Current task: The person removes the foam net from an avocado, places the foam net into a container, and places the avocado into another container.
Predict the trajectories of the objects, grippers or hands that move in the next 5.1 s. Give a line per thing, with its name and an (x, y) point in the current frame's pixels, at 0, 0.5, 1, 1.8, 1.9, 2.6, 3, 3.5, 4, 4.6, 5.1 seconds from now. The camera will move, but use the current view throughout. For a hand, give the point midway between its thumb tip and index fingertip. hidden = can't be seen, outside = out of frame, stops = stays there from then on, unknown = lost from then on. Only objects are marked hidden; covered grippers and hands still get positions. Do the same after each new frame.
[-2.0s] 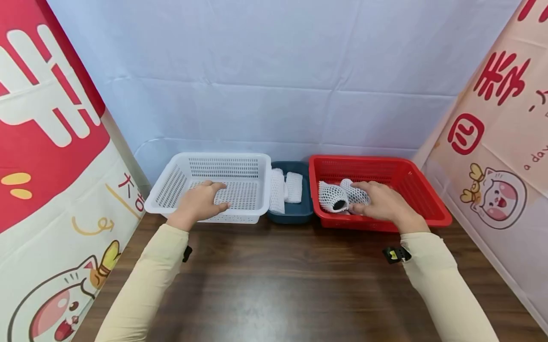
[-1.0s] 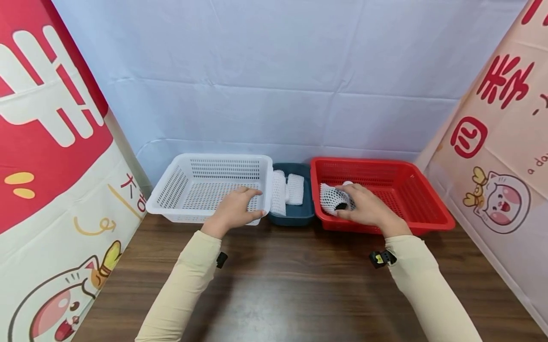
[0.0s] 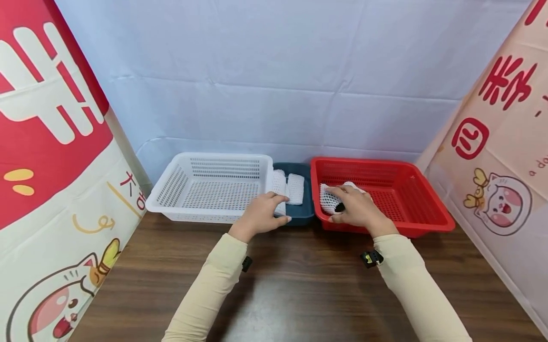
dark green avocado: (336, 203) (336, 203) (336, 203) (334, 203) (334, 203) (335, 197) (332, 195) (328, 199) (322, 209) (312, 222) (300, 234)
white foam net sleeve: (330, 200) (330, 200) (330, 200) (329, 200) (329, 200) (331, 193) (328, 192) (325, 198) (320, 208) (310, 221) (299, 234)
left hand: (296, 209) (302, 214) (302, 214) (307, 216) (307, 216) (306, 204) (305, 206) (299, 210) (299, 217) (295, 224) (292, 231)
right hand: (334, 204) (334, 203) (334, 202) (331, 202) (331, 202) (336, 193) (334, 196) (333, 200) (331, 206) (326, 217) (316, 228)

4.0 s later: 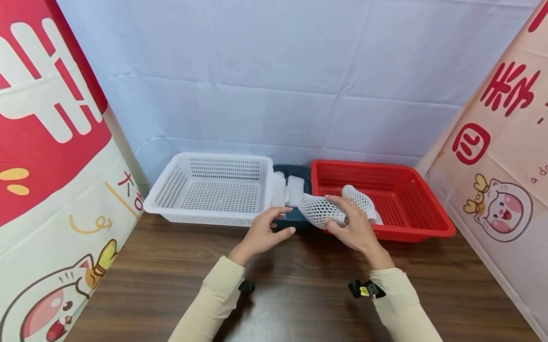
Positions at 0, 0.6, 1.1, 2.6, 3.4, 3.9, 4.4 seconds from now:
dark green avocado: (324, 213) (313, 226) (301, 238) (293, 253) stops
white foam net sleeve: (321, 212) (311, 225) (300, 238) (292, 253) stops
left hand: (299, 220) (295, 227) (292, 235) (293, 250) (292, 253) stops
right hand: (332, 209) (327, 221) (316, 231) (306, 243) (305, 247) (316, 244) (322, 251)

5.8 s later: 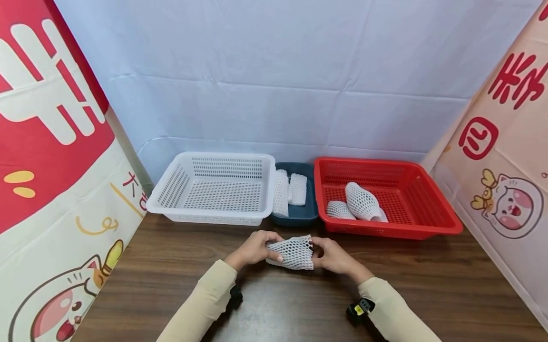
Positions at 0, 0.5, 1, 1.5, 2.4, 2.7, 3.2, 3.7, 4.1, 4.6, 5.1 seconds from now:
dark green avocado: (294, 253) (295, 253) (298, 251) (300, 252) (300, 252) (299, 251) (299, 251) (300, 252) (302, 254) stops
white foam net sleeve: (290, 253) (290, 253) (287, 250) (284, 252) (283, 253) stops

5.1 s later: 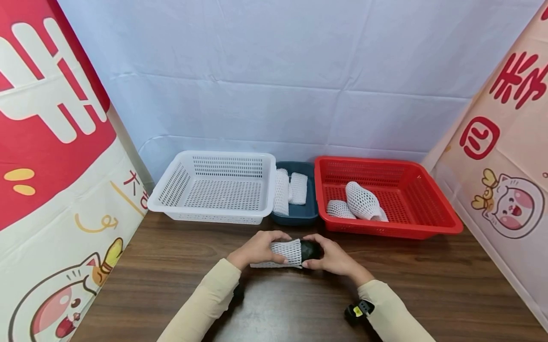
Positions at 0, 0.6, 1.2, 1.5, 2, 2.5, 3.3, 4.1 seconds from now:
dark green avocado: (305, 251) (303, 251) (305, 251) (310, 252) (314, 253) (320, 251) (334, 247) (346, 247)
white foam net sleeve: (280, 254) (281, 253) (278, 253) (267, 253) (259, 254) (267, 250) (286, 225) (294, 209)
left hand: (296, 250) (300, 252) (297, 251) (285, 248) (273, 246) (276, 235) (288, 224) (296, 210)
right hand: (310, 250) (306, 251) (308, 250) (314, 249) (317, 251) (324, 249) (339, 246) (350, 245)

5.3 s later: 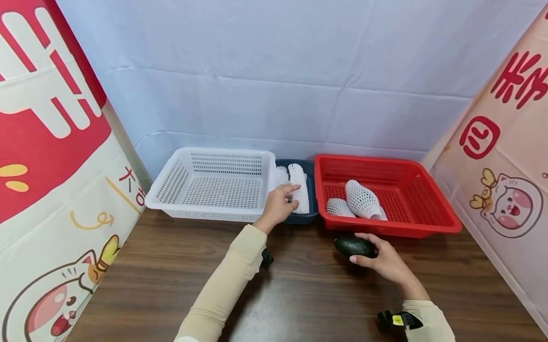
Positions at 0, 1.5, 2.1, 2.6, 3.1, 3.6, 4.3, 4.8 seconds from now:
dark green avocado: (355, 248) (342, 246) (332, 243) (321, 241) (311, 242) (299, 246) (294, 249) (293, 248)
left hand: (306, 194) (305, 219) (304, 232) (302, 233) (300, 234) (295, 237) (293, 242) (293, 242)
right hand: (360, 245) (345, 244) (337, 241) (329, 238) (317, 239) (305, 242) stops

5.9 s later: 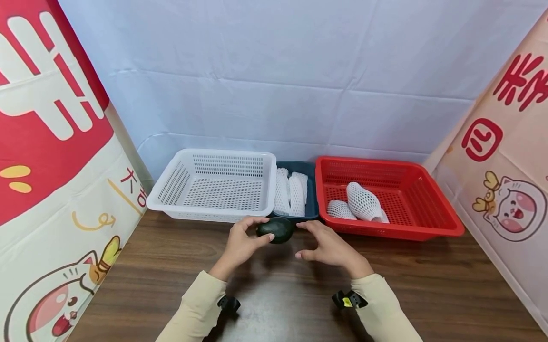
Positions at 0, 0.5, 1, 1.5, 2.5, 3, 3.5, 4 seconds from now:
dark green avocado: (276, 231) (268, 221) (254, 210) (250, 202) (251, 201) (243, 179) stops
left hand: (277, 229) (269, 220) (256, 209) (255, 200) (257, 196) (256, 200) (267, 209) (271, 213)
right hand: (304, 240) (299, 237) (296, 233) (289, 228) (282, 222) (281, 223) (290, 223) (300, 220)

